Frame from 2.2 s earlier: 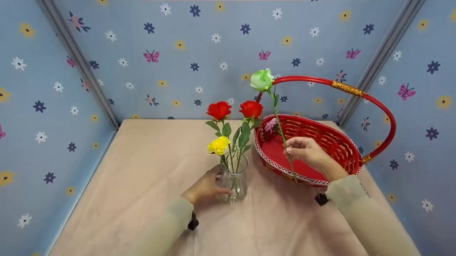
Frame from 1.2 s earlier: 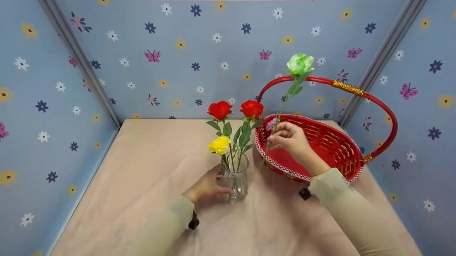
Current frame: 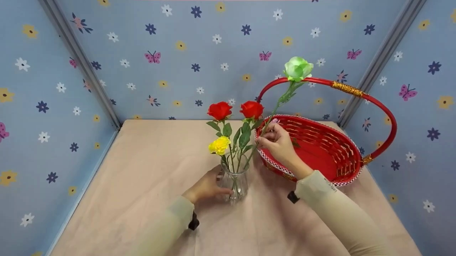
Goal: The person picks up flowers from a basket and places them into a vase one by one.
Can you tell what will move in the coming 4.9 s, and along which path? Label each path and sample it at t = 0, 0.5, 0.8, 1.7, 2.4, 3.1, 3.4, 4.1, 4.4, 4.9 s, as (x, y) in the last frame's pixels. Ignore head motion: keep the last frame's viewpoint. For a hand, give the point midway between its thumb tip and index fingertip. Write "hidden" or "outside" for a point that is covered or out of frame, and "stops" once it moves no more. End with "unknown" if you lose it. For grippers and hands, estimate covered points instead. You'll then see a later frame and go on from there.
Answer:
light green rose: (278, 106) (274, 113) (268, 117) (258, 132) (256, 139) (260, 145) stops
right hand: (256, 133) (252, 135) (248, 141) (239, 154) (240, 152) (256, 153) (265, 152) (285, 147) (290, 143) (294, 135)

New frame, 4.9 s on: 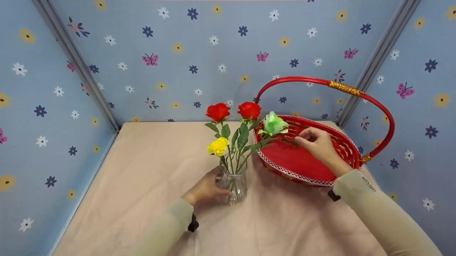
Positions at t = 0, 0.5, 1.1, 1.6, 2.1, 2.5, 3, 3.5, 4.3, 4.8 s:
right hand: (292, 136) (297, 134) (312, 140) (313, 146) (312, 149) (312, 151) stops

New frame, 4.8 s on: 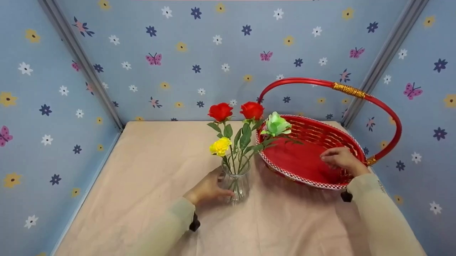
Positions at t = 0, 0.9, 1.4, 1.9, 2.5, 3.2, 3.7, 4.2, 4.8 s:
pink carnation: (292, 140) (298, 124) (296, 121) (303, 118) (305, 120) (301, 122) (313, 120) (335, 129) (337, 145)
right hand: (315, 154) (315, 147) (306, 145) (294, 148) (287, 150) (279, 161) (278, 155) (280, 148) (268, 145)

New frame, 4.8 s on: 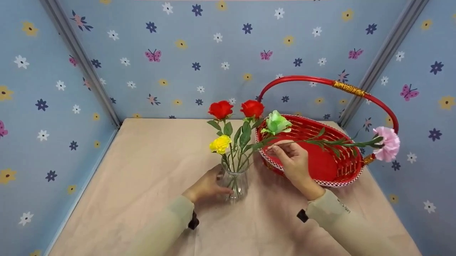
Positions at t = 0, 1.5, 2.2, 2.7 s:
pink carnation: (336, 144) (246, 118) (242, 114) (233, 133)
right hand: (268, 143) (239, 152) (236, 152) (236, 157)

